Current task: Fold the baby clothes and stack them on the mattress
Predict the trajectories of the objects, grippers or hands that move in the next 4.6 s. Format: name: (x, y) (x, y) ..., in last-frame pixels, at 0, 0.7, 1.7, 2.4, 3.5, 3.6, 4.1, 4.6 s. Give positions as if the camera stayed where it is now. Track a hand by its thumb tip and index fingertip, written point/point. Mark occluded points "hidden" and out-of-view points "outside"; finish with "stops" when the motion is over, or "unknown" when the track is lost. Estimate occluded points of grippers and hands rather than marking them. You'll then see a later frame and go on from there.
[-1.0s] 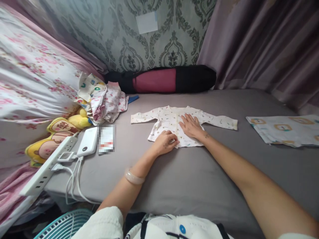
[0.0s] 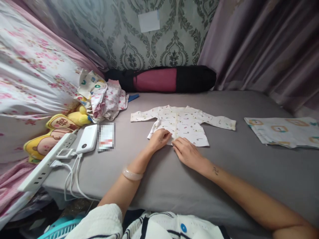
left hand: (171, 134)/(170, 138) (171, 134)/(171, 136) (198, 141)/(195, 131) (194, 135)/(192, 131) (186, 129)/(180, 122) (186, 129)/(180, 121) (186, 130)/(179, 122) (185, 132)/(183, 125)
right hand: (175, 147)/(173, 148) (177, 138)/(173, 140) (181, 119)/(180, 117) (189, 106)/(187, 107) (169, 105)/(168, 106) (169, 104)/(169, 106) (175, 108)/(173, 105) (185, 125)/(181, 124)

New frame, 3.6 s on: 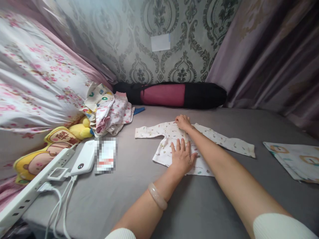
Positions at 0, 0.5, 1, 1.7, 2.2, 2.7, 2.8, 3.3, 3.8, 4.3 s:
left hand: (197, 153)/(189, 142) (196, 153)/(188, 142) (196, 156)/(193, 146) (204, 162)/(205, 158) (204, 155)/(201, 157) (207, 139)/(209, 140) (208, 139)/(211, 138) (211, 140)/(210, 135) (219, 145)/(211, 132) (212, 139)/(207, 129)
right hand: (176, 121)/(176, 122) (183, 126)/(180, 122) (195, 146)/(190, 144) (217, 139)/(213, 142) (244, 142)/(236, 136) (249, 146)/(243, 142) (248, 146)/(243, 143) (246, 134)/(248, 136) (245, 126)/(245, 127) (230, 126)/(232, 129)

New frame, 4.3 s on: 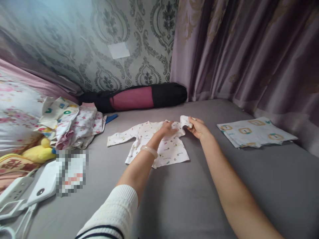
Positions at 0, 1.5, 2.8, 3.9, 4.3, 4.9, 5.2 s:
left hand: (178, 130)/(174, 122) (154, 129)/(156, 125) (151, 133)/(153, 127) (152, 132)/(154, 129) (151, 133)/(154, 129) (151, 132)/(152, 131) (157, 133)/(156, 128)
right hand: (186, 116)/(189, 118) (191, 116)/(183, 116) (160, 133)/(163, 127) (178, 120)/(179, 125) (175, 122)/(178, 123) (177, 122)/(178, 121) (167, 126)/(172, 121)

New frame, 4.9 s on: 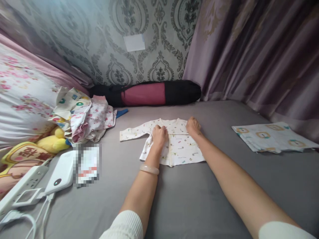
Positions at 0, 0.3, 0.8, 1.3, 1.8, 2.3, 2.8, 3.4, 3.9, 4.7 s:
left hand: (165, 130)/(165, 129) (171, 131)/(169, 126) (170, 132)/(168, 128) (163, 135)/(165, 134) (163, 131)/(162, 132) (160, 131)/(162, 130) (161, 131)/(162, 125) (168, 133)/(171, 133) (154, 127)/(157, 125) (133, 127)/(134, 127)
right hand: (191, 121)/(191, 120) (180, 124)/(185, 120) (176, 126)/(181, 120) (169, 127)/(173, 123) (164, 130)/(164, 125) (162, 134)/(162, 125) (167, 128)/(164, 124) (174, 125)/(174, 121) (165, 128)/(166, 124) (163, 126)/(165, 121)

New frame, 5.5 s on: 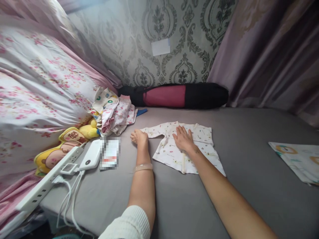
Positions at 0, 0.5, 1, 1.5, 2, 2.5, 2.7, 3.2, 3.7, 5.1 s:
left hand: (144, 133)/(139, 131) (146, 123)/(146, 123) (155, 114)/(154, 114) (169, 117)/(170, 117) (183, 128)/(184, 129) (172, 126)/(174, 126) (166, 132)/(169, 129) (167, 133)/(169, 128) (176, 130)/(179, 128) (170, 122)/(167, 124)
right hand: (174, 134)/(177, 128) (171, 131)/(170, 131) (165, 132)/(168, 127) (181, 125)/(178, 125) (191, 125)/(186, 130) (188, 128)/(187, 130) (191, 130)/(189, 130) (194, 134)/(196, 134) (187, 131)/(186, 127) unknown

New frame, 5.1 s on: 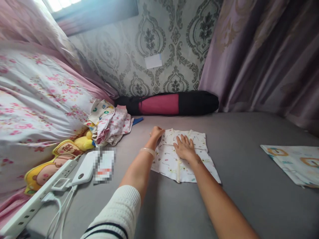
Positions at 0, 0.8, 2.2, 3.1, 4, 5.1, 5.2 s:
white patterned baby shirt: (181, 153) (182, 154) (183, 153) (182, 154) (181, 156) (183, 148) (183, 146)
left hand: (164, 130)/(162, 132) (177, 145)/(174, 138) (161, 143)/(160, 147) (161, 148)/(157, 144) (157, 169)/(167, 167) (161, 146)/(165, 143) (162, 143)/(166, 141)

